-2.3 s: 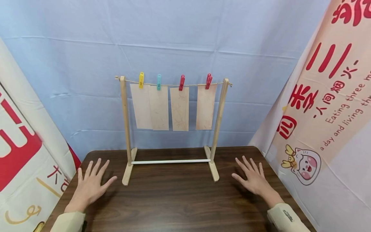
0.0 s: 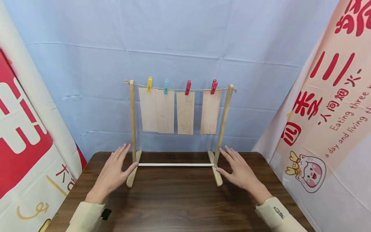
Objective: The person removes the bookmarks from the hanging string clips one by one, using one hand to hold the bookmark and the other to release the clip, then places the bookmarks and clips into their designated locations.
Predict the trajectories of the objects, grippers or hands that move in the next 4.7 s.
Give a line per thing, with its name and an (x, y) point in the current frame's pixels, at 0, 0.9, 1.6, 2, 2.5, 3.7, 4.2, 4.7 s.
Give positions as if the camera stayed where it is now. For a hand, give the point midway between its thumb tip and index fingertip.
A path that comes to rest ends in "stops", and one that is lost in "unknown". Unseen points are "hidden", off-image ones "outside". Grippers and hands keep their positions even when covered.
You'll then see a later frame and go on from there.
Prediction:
left hand: (138, 154) (142, 143) (143, 136) (146, 132) (146, 129) (149, 125) stops
right hand: (223, 159) (216, 150) (208, 139) (201, 133) (194, 126) (179, 116) (173, 111) (169, 104)

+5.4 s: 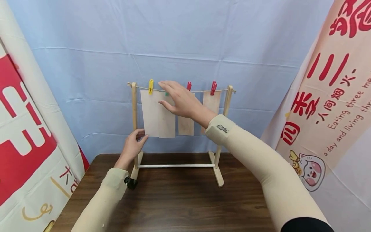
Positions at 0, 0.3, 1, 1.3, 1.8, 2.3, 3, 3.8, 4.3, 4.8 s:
yellow clothespin: (151, 87) (151, 87) (151, 87) (151, 87) (151, 88) (152, 88) (154, 88) (155, 86) (158, 84) (163, 88)
left hand: (151, 133) (151, 135) (151, 136) (152, 136) (150, 137) (150, 137) (150, 137) (150, 138) (149, 139) (147, 141)
right hand: (164, 93) (158, 88) (156, 83) (154, 82) (152, 83) (154, 85) (156, 85) (159, 83) (163, 83) (168, 89)

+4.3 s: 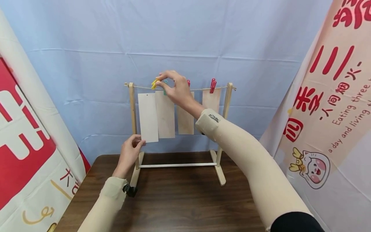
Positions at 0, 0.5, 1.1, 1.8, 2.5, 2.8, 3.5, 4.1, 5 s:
pale wooden bookmark: (148, 117) (146, 119) (145, 121) (143, 123) (140, 127) (139, 131) (136, 135) (135, 139) (131, 146)
yellow clothespin: (155, 84) (160, 87) (164, 94) (173, 103) (187, 112) (192, 118) (198, 129) (205, 140) (215, 149)
left hand: (149, 139) (147, 141) (146, 143) (145, 145) (142, 150) (140, 153) (137, 158) (138, 161) (132, 168)
right hand: (161, 82) (166, 88) (170, 96) (179, 105) (190, 113) (195, 118) (202, 128) (209, 140) (220, 149)

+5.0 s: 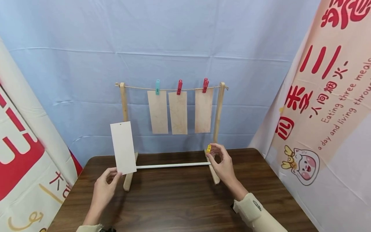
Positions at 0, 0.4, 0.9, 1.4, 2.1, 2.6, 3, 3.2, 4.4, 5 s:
pale wooden bookmark: (123, 148) (120, 152) (117, 157) (113, 159) (113, 164) (115, 168) (115, 169) (115, 168) (115, 172) (114, 173)
yellow clothespin: (209, 149) (214, 152) (220, 157) (223, 159) (225, 161) (227, 164) (227, 167) (226, 167) (225, 170) (225, 170)
left hand: (125, 170) (121, 175) (117, 180) (112, 182) (111, 184) stops
right hand: (213, 149) (217, 153) (224, 157) (228, 160) (230, 161) (231, 164) (232, 166) (231, 166) (229, 169) (230, 169)

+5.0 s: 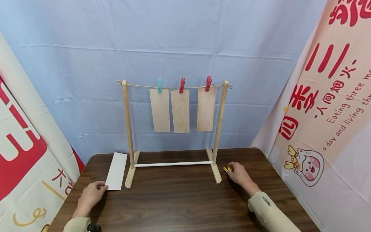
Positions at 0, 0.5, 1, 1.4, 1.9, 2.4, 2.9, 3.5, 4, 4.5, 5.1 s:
left hand: (111, 184) (110, 185) (109, 186) (109, 185) (111, 183) (115, 177) (120, 173) (128, 166) (134, 163) (141, 157) (147, 151)
right hand: (232, 168) (231, 169) (231, 169) (232, 165) (227, 161) (224, 158) (219, 154) (212, 148) (208, 144) (203, 139) (199, 135)

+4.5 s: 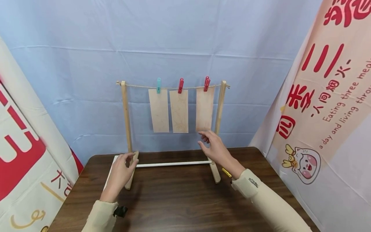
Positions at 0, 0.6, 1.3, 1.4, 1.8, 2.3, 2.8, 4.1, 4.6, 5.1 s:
left hand: (140, 157) (147, 151) (150, 146) (151, 145) (154, 141) (156, 137) (157, 134) (160, 131) (160, 132) (161, 134)
right hand: (202, 138) (198, 134) (191, 128) (190, 128) (187, 124) (184, 118) (181, 113) (170, 100) (169, 94) (166, 88)

